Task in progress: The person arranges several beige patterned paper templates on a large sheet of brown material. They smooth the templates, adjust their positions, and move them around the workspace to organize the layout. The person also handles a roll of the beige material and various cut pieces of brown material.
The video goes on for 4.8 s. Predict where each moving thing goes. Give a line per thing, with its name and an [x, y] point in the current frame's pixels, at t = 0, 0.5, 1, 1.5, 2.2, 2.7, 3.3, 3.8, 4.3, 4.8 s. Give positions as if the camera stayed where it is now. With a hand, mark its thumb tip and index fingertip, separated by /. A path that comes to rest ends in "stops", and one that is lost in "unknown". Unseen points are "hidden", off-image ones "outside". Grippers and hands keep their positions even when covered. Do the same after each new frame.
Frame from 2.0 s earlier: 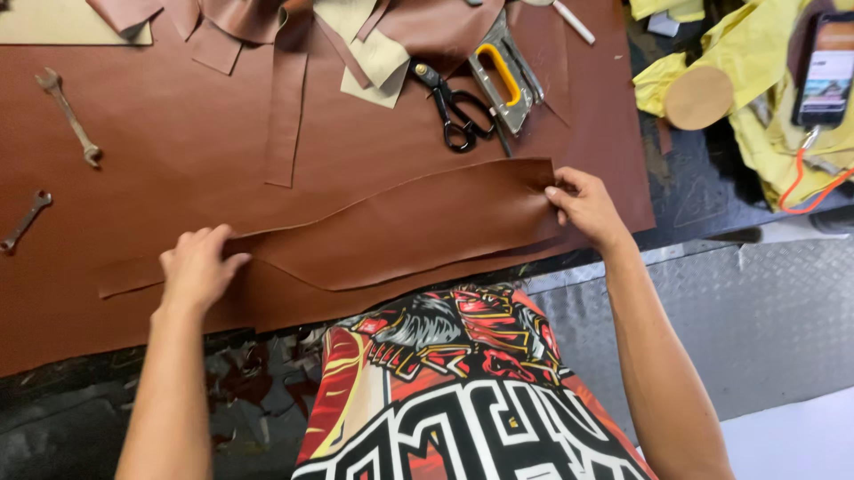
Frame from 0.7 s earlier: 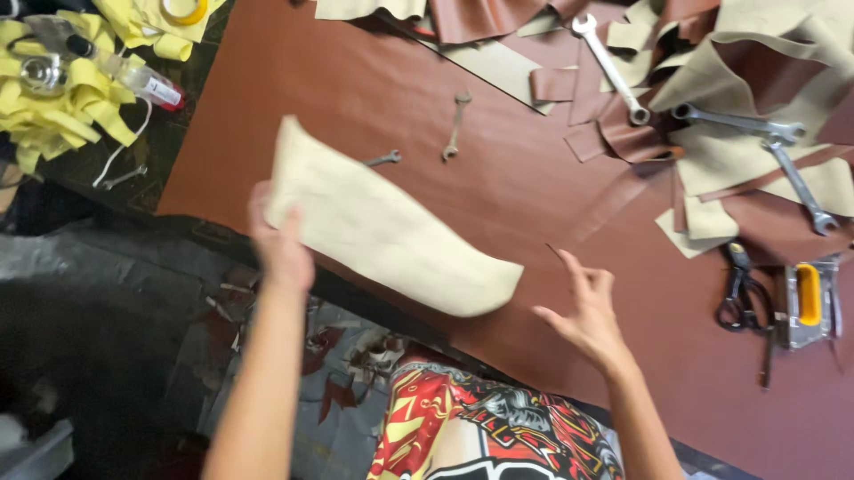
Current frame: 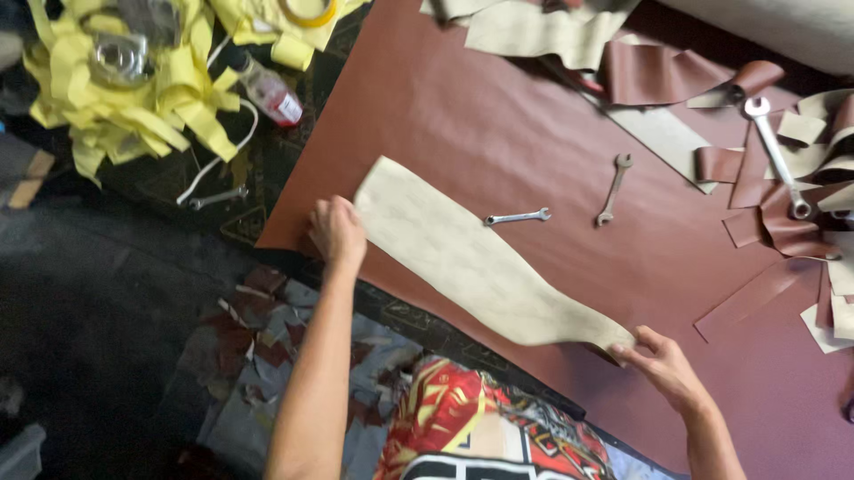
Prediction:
wide tapered leather template, beige backing: [480, 273] [475, 268] [475, 270] [468, 268] [465, 261] [473, 260] [474, 253] [480, 252] [489, 256] [495, 261]
left hand: [352, 215]/[347, 211] [342, 218]/[334, 218] [335, 220]/[327, 222] [365, 238]/[337, 216] [370, 240]/[338, 214] [368, 234]/[332, 210] [391, 231]/[358, 198] [397, 229]/[364, 194] stops
right hand: [617, 348]/[629, 344] [645, 331]/[654, 332] [690, 338]/[695, 332] [564, 310]/[574, 279] [573, 305]/[579, 280] [596, 319]/[609, 291] [553, 304]/[557, 269] [645, 322]/[653, 301] [685, 323]/[695, 304] [627, 327]/[640, 296]

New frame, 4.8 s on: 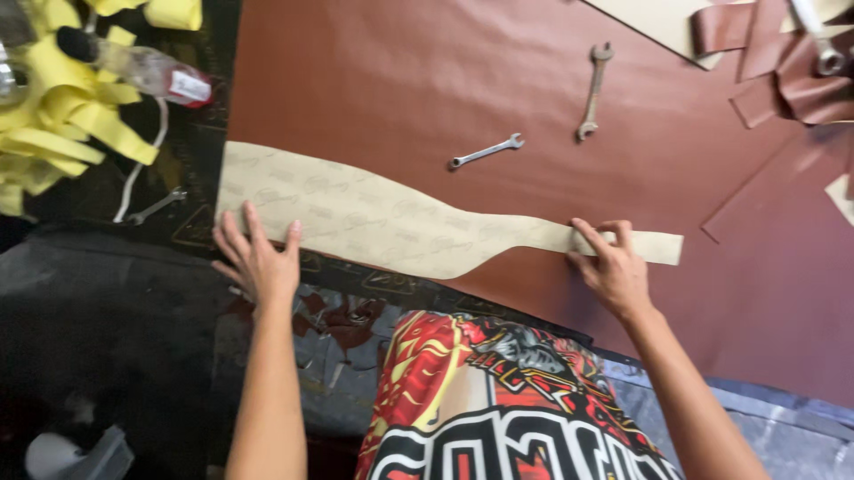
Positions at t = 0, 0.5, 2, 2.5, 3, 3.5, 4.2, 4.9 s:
wide tapered leather template, beige backing: [411, 232] [412, 261] [416, 255] stops
narrow leather template strip, beige backing: hidden hidden [800, 288] [804, 337] outside [609, 245] [451, 194] [475, 184]
left hand: [301, 227]/[248, 202] [309, 254]/[254, 232] [733, 236]/[724, 229] [522, 164]/[529, 141] [449, 204]/[438, 177] [318, 184]/[314, 169] [354, 172]/[312, 138] [342, 167]/[294, 125]
right hand: [571, 256]/[576, 220] [639, 288]/[657, 266] [677, 428]/[661, 385] outside outside [397, 211]/[390, 119] [606, 230]/[610, 220] [674, 224]/[683, 211]

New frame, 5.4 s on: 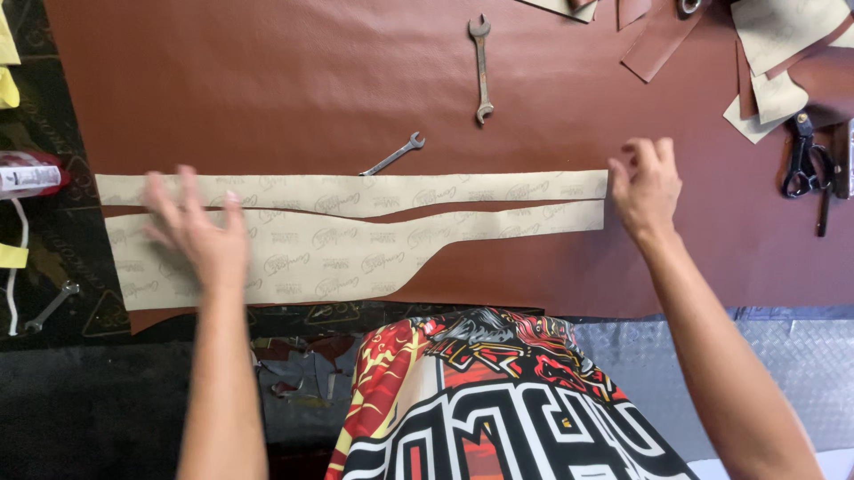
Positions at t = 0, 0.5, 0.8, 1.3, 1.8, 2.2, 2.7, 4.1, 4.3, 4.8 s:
wide tapered leather template, beige backing: [336, 260] [327, 244] [336, 245] [365, 256] stops
narrow leather template strip, beige backing: [358, 195] [358, 195] [358, 195] [405, 189] [363, 189] [359, 192] [360, 195] [379, 185] [377, 184] [385, 192]
left hand: [232, 198]/[183, 165] [464, 230]/[461, 183] [463, 228]/[459, 181] [391, 215]/[389, 191] [278, 208]/[254, 179] [283, 206]/[254, 174] [288, 205]/[258, 166] [261, 197]/[217, 169] [259, 199]/[213, 168] [244, 186]/[210, 154]
right hand: [612, 161]/[627, 149] [596, 210]/[614, 187] [581, 222]/[601, 202] [588, 205]/[601, 176] [585, 202]/[593, 187] [589, 209]/[583, 179] [568, 204]/[564, 188] [557, 227]/[562, 191] [598, 221]/[612, 194] [613, 207]/[633, 197]

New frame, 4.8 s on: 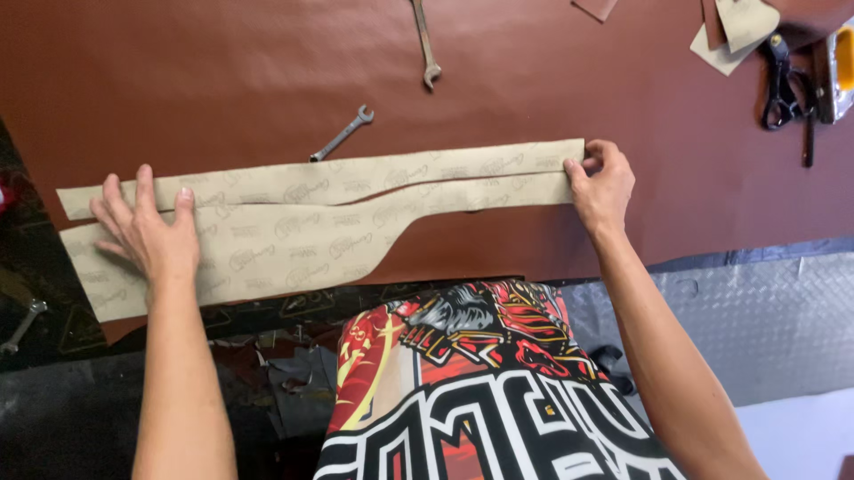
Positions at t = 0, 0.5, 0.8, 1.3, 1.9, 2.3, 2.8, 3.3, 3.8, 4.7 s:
narrow leather template strip, beige backing: [331, 181] [339, 182] [350, 188] [339, 186] [344, 185] [343, 182] [343, 180] [332, 178] [333, 211] [351, 185]
left hand: [189, 197]/[147, 170] [177, 203]/[128, 183] [200, 221]/[154, 207] [188, 217]/[143, 211] [131, 210]/[93, 196] [104, 225]/[66, 200] [136, 214]/[109, 215] [97, 221]/[86, 221] [22, 271]/[8, 264] [112, 214]/[108, 222]
right hand: [570, 162]/[589, 148] [560, 165]/[573, 144] [486, 160]/[485, 135] [495, 169]/[492, 142] [548, 156]/[557, 126] [552, 153]/[560, 132] [546, 161]/[552, 142] [564, 140]/[572, 137] [639, 168]/[640, 172] [576, 145]/[586, 127]

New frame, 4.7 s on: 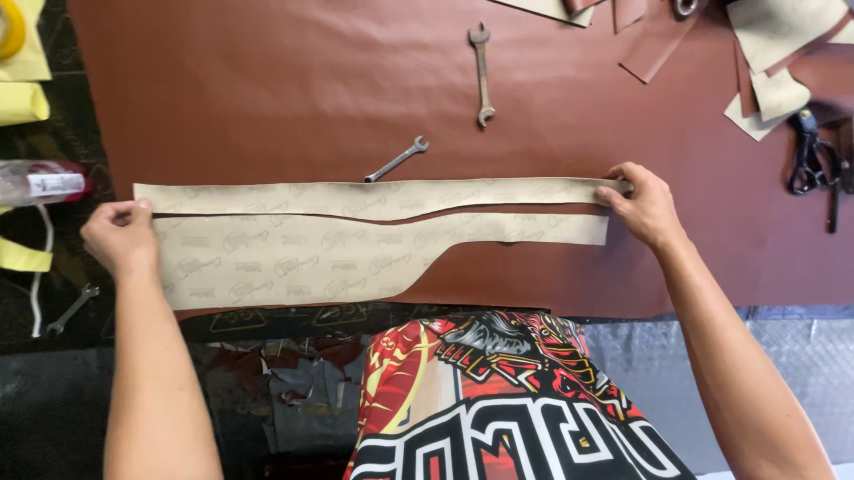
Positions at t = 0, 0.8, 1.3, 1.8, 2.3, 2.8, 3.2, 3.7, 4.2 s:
small silver combination wrench: [396, 160] [396, 160] [396, 160] [408, 143] [417, 137] stops
left hand: [147, 201]/[142, 208] [281, 215]/[249, 186] [353, 213]/[341, 182] [368, 222]/[356, 189] [365, 222]/[351, 186] [249, 204]/[214, 174] [206, 205]/[154, 185] [203, 215]/[145, 198] [191, 214]/[136, 207]
right hand: [601, 190]/[612, 174] [574, 209]/[581, 188] [434, 174]/[410, 151] [439, 149]/[433, 136] [490, 204]/[482, 182] [573, 219]/[587, 186] [571, 217]/[583, 190] stops

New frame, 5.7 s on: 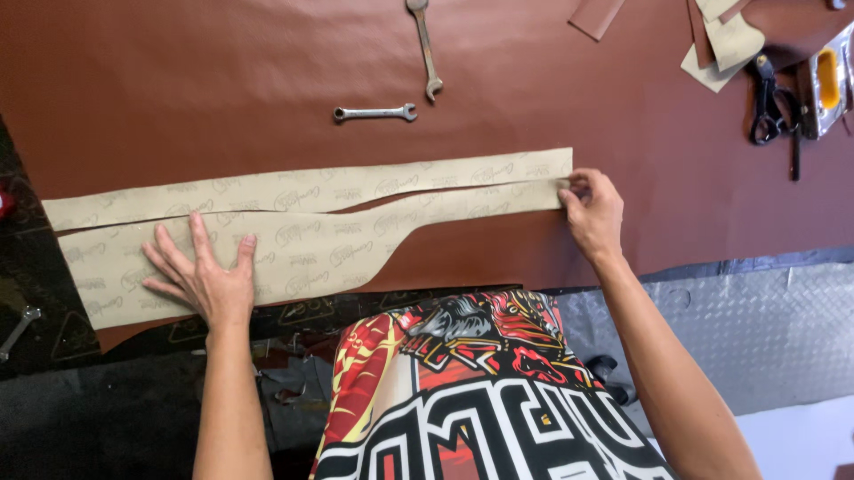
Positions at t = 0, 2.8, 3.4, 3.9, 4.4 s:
wide tapered leather template, beige backing: [307, 253] [288, 283] stops
left hand: [255, 240]/[197, 216] [416, 204]/[384, 171] [380, 259]/[369, 223] [269, 263]/[220, 235] [226, 306]/[174, 284]
right hand: [562, 193]/[572, 176] [554, 233]/[561, 202] [522, 212]/[536, 188] [504, 220]/[524, 188] [519, 223]/[534, 201]

